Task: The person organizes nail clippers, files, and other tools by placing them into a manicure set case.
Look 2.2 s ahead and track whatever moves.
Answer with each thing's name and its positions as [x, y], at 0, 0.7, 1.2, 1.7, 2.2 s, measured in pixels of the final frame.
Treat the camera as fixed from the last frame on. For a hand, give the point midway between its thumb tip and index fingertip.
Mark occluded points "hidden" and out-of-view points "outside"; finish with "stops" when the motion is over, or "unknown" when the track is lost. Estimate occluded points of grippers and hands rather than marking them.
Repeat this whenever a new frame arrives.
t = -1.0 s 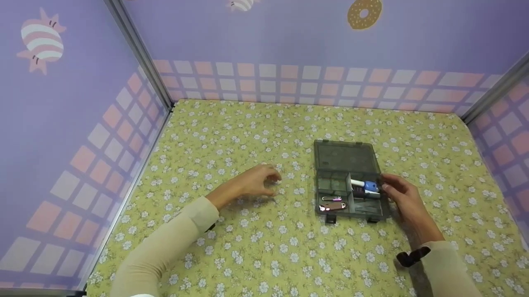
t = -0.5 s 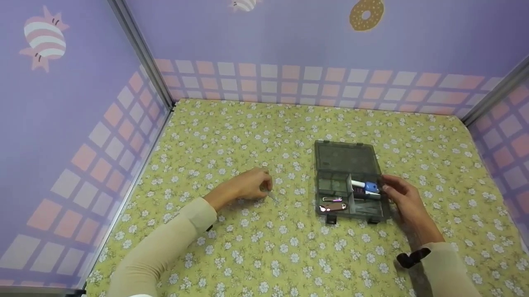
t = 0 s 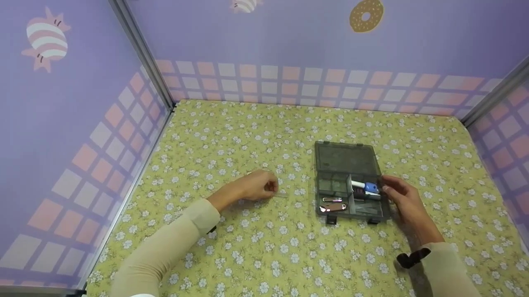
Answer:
thin translucent nail file: [278, 195] [320, 187] [354, 191] [380, 197] [381, 202]
left hand: [274, 190] [309, 183] [344, 185] [367, 194] [371, 196]

